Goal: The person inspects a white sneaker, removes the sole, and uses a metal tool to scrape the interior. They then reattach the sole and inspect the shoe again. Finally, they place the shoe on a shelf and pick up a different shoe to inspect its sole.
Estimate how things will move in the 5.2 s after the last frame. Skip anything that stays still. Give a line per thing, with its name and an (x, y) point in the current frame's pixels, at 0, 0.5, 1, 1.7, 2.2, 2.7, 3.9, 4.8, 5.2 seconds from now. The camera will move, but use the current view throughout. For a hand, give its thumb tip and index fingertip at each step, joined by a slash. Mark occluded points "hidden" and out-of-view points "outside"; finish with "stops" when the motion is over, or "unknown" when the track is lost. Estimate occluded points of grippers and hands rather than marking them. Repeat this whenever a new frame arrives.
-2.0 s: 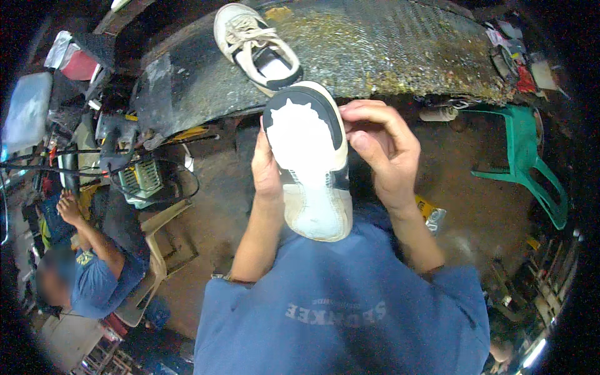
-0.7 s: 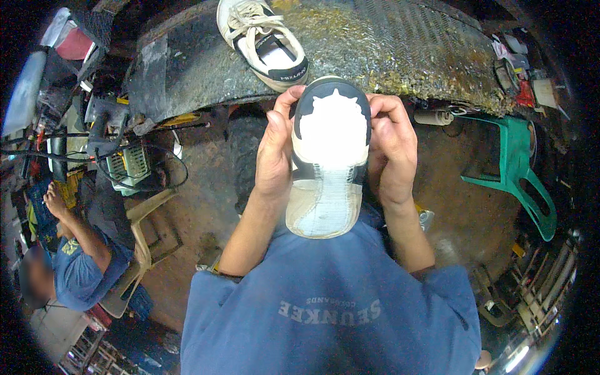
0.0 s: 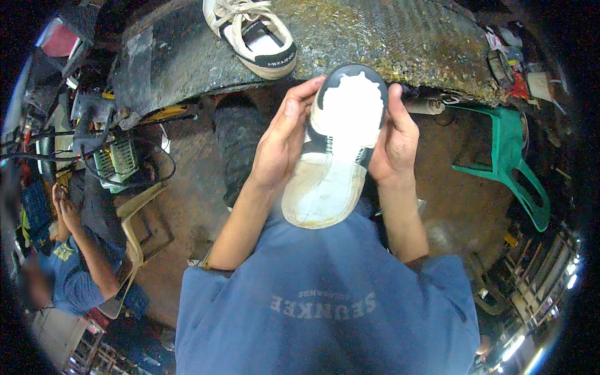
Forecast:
white and black sneaker: (337, 146) (356, 102) (304, 120) (307, 130) (308, 129) (309, 127) (233, 99) (238, 76) (241, 79)
left hand: (291, 97)/(321, 79) (304, 174)/(263, 76) (281, 213)/(229, 52) (265, 210)/(227, 80) (263, 210)/(225, 79) (269, 204)/(229, 79) (171, 161)/(181, 58) (168, 116)/(209, 68) (176, 117)/(213, 73)
right hand: (401, 85)/(360, 74) (481, 111)/(446, 57) (414, 96)/(380, 80) (448, 92)/(404, 73) (445, 91)/(402, 74) (440, 94)/(405, 77) (355, 129)/(349, 69) (299, 148)/(337, 67) (301, 145)/(336, 69)

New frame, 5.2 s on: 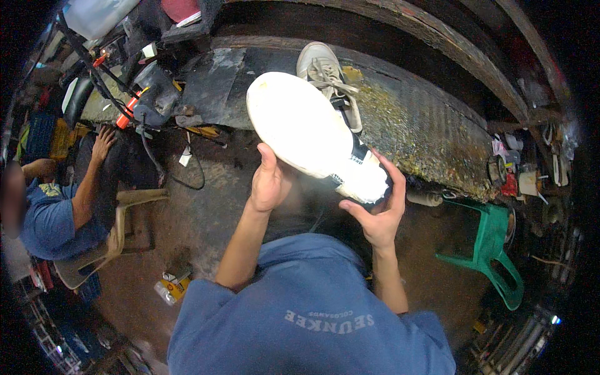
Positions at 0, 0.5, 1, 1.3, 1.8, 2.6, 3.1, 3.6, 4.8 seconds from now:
white and black sneaker: (315, 138) (313, 137) (321, 138) (364, 126) (330, 137) (318, 144) (308, 162) (310, 163) (331, 156)
left hand: (255, 142)/(288, 120) (249, 146)/(289, 121) (259, 148)/(283, 116) (317, 175)/(293, 107) (322, 174)/(280, 109) (311, 177)/(309, 118) (255, 175)/(275, 94) (269, 180)/(276, 100) (318, 196)/(304, 101)
right hand: (339, 203)/(382, 156) (338, 205)/(379, 158) (352, 203)/(391, 160) (374, 197)/(420, 162) (418, 185)/(380, 159) (349, 217)/(378, 181) (351, 226)/(381, 205) (351, 218)/(374, 193) (349, 203)/(353, 186)

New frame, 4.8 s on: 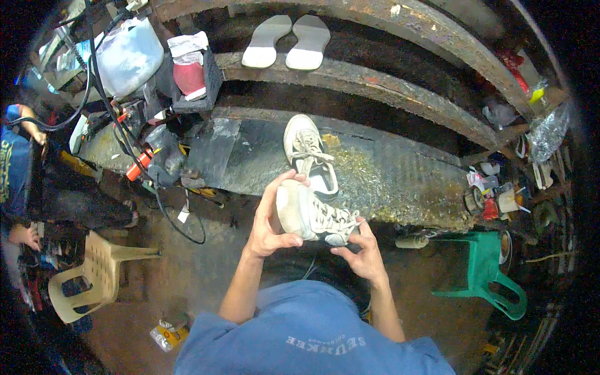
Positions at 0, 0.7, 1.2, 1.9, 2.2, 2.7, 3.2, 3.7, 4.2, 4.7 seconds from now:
white and black sneaker: (314, 214) (340, 179) (444, 73) (418, 102) stops
white and black sneaker: (310, 153) (310, 153) (310, 153) (310, 153) (309, 162) (300, 203) (281, 208) (306, 227) (312, 228) (313, 229)
left hand: (303, 246)/(290, 171) (266, 204)/(271, 169) (283, 208)/(274, 183) (258, 228)/(257, 228) (269, 249)/(253, 247) (305, 216)/(276, 178) (296, 221)/(259, 183) (310, 248)/(287, 197) (313, 251)/(292, 200) (315, 260)/(296, 204)
right hand: (334, 253)/(337, 238) (367, 240)/(373, 223) (439, 93)/(458, 92) (328, 207)/(340, 182) (313, 201)/(331, 184) (376, 231)/(341, 219) (348, 234)/(325, 232) (334, 236)/(341, 216) (333, 240)/(340, 226) (365, 233)/(356, 246)

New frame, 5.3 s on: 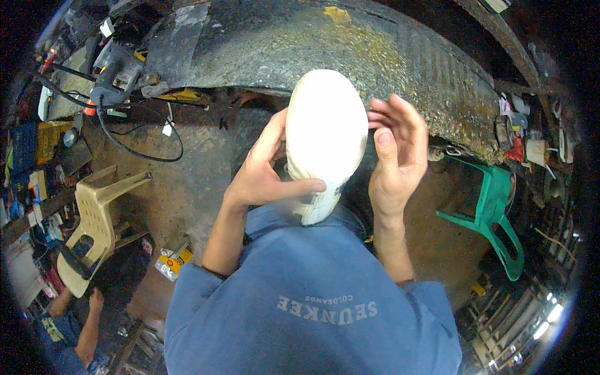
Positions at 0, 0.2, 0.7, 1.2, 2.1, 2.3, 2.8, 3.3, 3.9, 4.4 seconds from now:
white and black sneaker: (324, 143) (330, 157) (312, 167) (317, 178) (320, 177) (320, 177) (322, 178) (325, 185) (329, 177) (291, 142)
left hand: (322, 191)/(304, 105) (321, 199)/(314, 115) (322, 126)/(321, 118) (325, 111)/(323, 109) (330, 117)/(325, 108) (331, 117)/(326, 108) (334, 123)/(327, 106) (325, 125)/(342, 118) (330, 149)/(339, 123) (327, 167)/(316, 120)
right hand: (375, 127)/(385, 107) (358, 117)/(357, 103) (336, 133)/(339, 120) (341, 112)/(341, 106) (342, 130)/(345, 107) (342, 135)/(347, 108) (340, 145)/(348, 109) (346, 135)/(351, 128) (345, 148)/(345, 138) (385, 146)/(368, 157)

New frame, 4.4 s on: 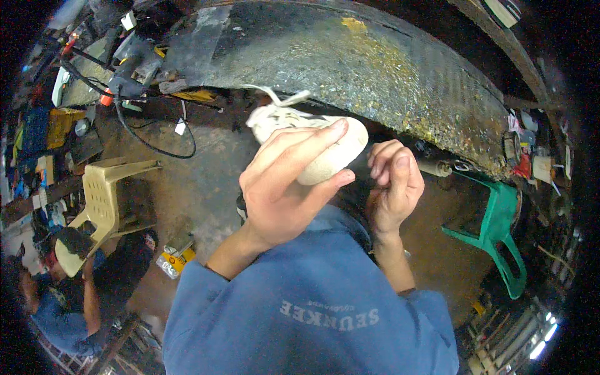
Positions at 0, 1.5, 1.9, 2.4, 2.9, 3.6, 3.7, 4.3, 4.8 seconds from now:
white and black sneaker: (309, 142) (313, 145) (273, 139) (289, 138) (289, 132) (285, 133) (286, 134) (292, 133) (294, 127)
left hand: (341, 172)/(334, 124) (318, 179)/(305, 107) (244, 149)/(299, 104) (245, 120)/(303, 101) (247, 112)/(292, 95) (236, 111)/(286, 91) (237, 110)/(288, 91) (241, 108)/(297, 89) (253, 107)/(300, 91)
right hand: (397, 155)/(380, 165) (362, 162)/(382, 107) (311, 208)/(332, 143) (378, 168)/(361, 177) (341, 185)/(352, 161) (308, 209)/(309, 181) (308, 209)/(309, 181) (309, 215)/(312, 192) (312, 216)/(329, 196)

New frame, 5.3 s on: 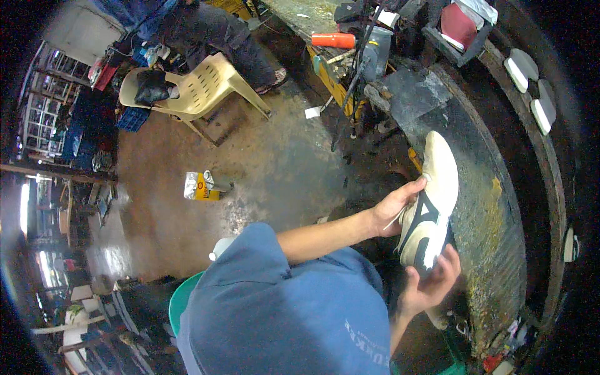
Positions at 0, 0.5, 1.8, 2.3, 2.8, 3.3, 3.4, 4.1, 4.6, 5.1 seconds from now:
white and black sneaker: (431, 204) (432, 206) (410, 193) (443, 230) (446, 221) (433, 220) (431, 217) (442, 228) (459, 233) (448, 219)
left hand: (420, 177)/(442, 192) (424, 179)/(444, 194) (400, 184)/(409, 164) (410, 174)/(423, 185) (322, 223)/(316, 223) (321, 215)/(316, 215) (319, 214)/(314, 215) (173, 356)/(263, 374) unknown
right hand: (408, 265)/(442, 256) (412, 264)/(444, 257) (404, 255)/(444, 223) (437, 284)/(458, 260) (446, 280)/(462, 250) (433, 269)/(450, 248) (428, 267)/(446, 249) (436, 275)/(458, 256) (449, 281)/(464, 267) (419, 273)/(468, 262)

